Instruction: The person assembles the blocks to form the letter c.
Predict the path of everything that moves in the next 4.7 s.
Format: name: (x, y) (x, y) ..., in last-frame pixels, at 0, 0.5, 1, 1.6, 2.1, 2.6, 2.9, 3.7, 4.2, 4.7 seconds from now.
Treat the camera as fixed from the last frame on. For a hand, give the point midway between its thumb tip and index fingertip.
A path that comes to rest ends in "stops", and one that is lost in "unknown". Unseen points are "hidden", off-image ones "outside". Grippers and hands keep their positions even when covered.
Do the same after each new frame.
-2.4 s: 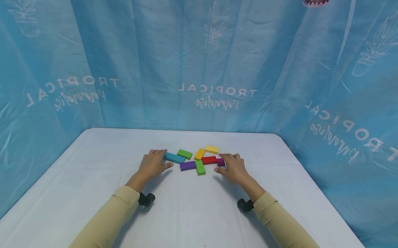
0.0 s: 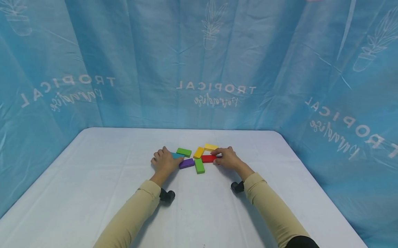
long teal block: (177, 156) (173, 157) (167, 162) (166, 171) (169, 181) (175, 190) (178, 192) (181, 197) stops
red block: (208, 158) (210, 159) (209, 159) (210, 162) (210, 176) (208, 193) (205, 202) (199, 216) (197, 218) (195, 222)
left hand: (169, 153) (167, 153) (161, 157) (162, 168) (166, 177) (173, 186) (175, 188) (180, 192) stops
right hand: (208, 158) (209, 158) (208, 158) (210, 162) (210, 175) (209, 193) (206, 201) (199, 216) (198, 219) (195, 222)

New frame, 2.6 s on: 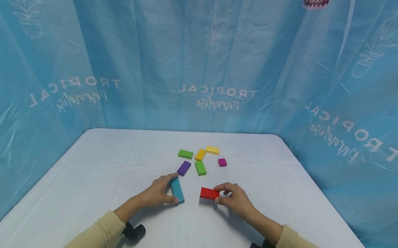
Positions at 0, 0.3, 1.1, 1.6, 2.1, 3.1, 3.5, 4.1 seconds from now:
long teal block: (177, 190) (180, 192) (183, 197) (184, 198) (184, 200) stops
red block: (210, 194) (207, 202) (201, 216) (199, 218) (197, 221) (194, 223) stops
left hand: (175, 186) (177, 188) (182, 193) stops
right hand: (210, 193) (208, 202) (201, 217) (200, 219) (197, 222) (194, 225) unknown

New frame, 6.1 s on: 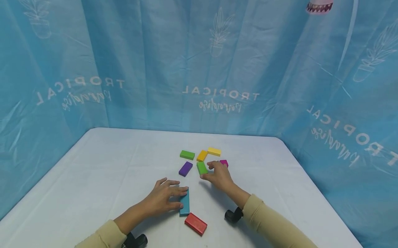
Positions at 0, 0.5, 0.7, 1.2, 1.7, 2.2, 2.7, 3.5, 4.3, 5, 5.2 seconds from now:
green block: (202, 168) (202, 168) (202, 169) (202, 169) (202, 175) (201, 177) (196, 176) (191, 178) stops
right hand: (199, 170) (197, 167) (197, 166) (198, 166) (199, 170) (199, 174) (195, 172) (189, 173) stops

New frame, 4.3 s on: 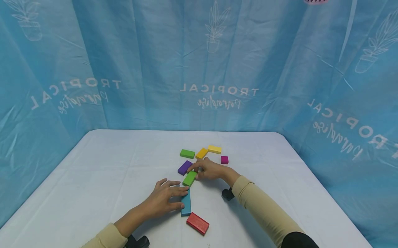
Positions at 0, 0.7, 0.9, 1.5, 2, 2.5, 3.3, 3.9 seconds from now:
right hand: (187, 174) (188, 175) (188, 175) (188, 174) (188, 174) (188, 171) (182, 163) (182, 165)

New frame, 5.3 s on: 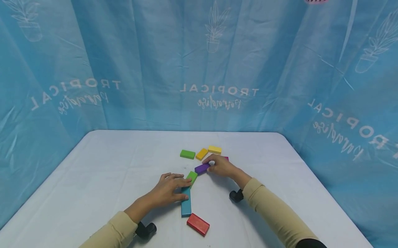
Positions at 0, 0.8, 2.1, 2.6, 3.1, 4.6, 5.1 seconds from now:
right hand: (201, 166) (201, 167) (201, 168) (201, 160) (194, 150) (188, 154) (188, 151)

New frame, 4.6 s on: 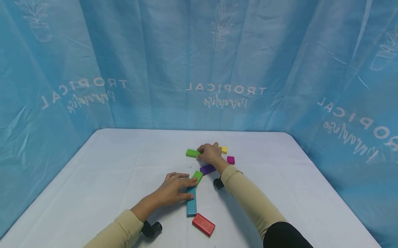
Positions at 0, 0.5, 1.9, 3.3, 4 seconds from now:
green block: (193, 154) (193, 151) (223, 206) (225, 234) (226, 234)
right hand: (194, 153) (194, 151) (224, 207) (226, 234) (225, 233)

